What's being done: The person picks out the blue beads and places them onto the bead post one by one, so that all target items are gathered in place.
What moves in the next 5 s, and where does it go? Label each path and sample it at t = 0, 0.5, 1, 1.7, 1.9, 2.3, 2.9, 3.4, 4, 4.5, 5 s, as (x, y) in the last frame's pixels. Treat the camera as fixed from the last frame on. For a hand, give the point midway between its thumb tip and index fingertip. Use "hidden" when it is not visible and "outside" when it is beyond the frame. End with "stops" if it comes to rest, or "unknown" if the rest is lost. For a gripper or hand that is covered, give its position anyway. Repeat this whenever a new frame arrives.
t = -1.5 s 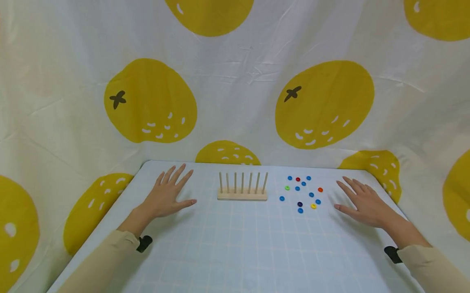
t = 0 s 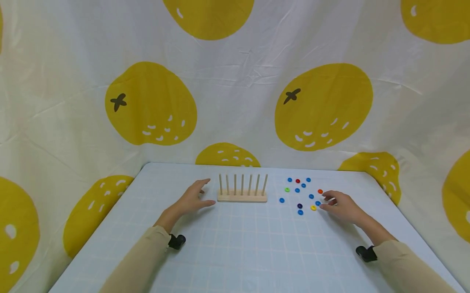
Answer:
blue bead: (318, 203) (318, 203) (318, 203) (320, 202) (321, 199) (313, 191) (295, 185) (276, 183) (257, 182) (247, 180) (236, 177)
left hand: (211, 192) (216, 194) (220, 197) stops
right hand: (323, 204) (320, 205) (318, 206) (321, 204) (322, 202) (314, 194) (295, 188) (276, 186) (256, 185) (245, 184) (235, 181)

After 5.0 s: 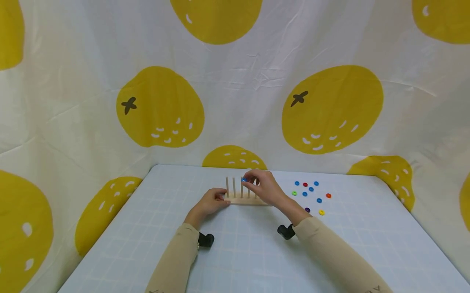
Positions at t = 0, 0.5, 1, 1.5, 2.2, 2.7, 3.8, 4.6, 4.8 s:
blue bead: (243, 180) (234, 177) (227, 176) (227, 178) (226, 180) (228, 196) stops
right hand: (241, 183) (232, 180) (225, 178) (225, 180) (225, 182) (229, 180) (255, 180) (301, 182) (311, 181)

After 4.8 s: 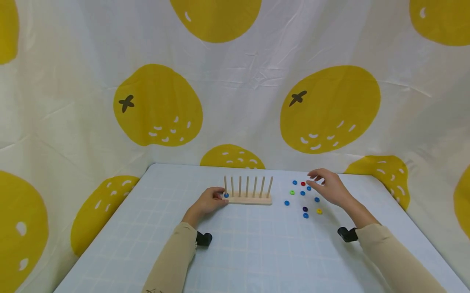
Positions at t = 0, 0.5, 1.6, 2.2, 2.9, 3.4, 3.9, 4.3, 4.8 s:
blue bead: (313, 182) (313, 182) (314, 183) (317, 181) (318, 179) (314, 181) (307, 182) (294, 182) (279, 183)
right hand: (308, 181) (318, 180) (315, 186) (318, 185) (319, 182) (315, 183) (307, 185) (293, 185) (277, 186)

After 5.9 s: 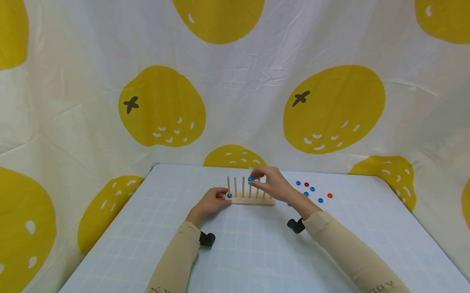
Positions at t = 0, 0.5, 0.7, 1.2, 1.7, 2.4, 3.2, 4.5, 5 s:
blue bead: (251, 178) (238, 177) (234, 175) (229, 175) (228, 177) (228, 185) (229, 194) stops
right hand: (248, 182) (236, 180) (232, 180) (227, 179) (226, 180) (227, 182) (253, 182) (315, 185) (318, 187)

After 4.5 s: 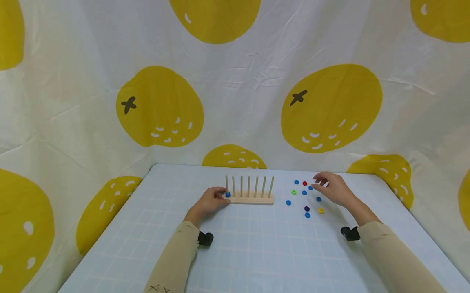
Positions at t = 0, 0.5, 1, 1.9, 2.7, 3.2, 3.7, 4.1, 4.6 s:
blue bead: (311, 188) (311, 188) (311, 188) (311, 186) (309, 180) (300, 180) (291, 181) (282, 182) (271, 180)
right hand: (313, 184) (316, 186) (313, 188) (312, 188) (310, 183) (301, 183) (292, 184) (283, 185) (271, 184)

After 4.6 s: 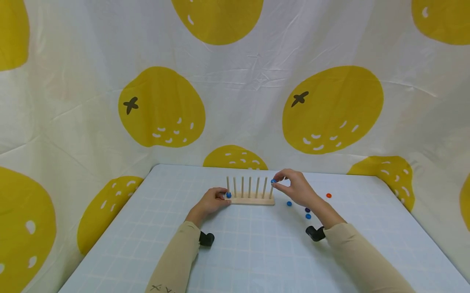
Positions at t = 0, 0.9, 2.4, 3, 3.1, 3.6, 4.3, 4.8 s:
blue bead: (273, 181) (250, 179) (232, 176) (229, 174) (229, 174) (228, 176) (228, 191) (229, 192)
right hand: (273, 184) (249, 183) (231, 179) (227, 177) (227, 178) (226, 180) (226, 180) (231, 180)

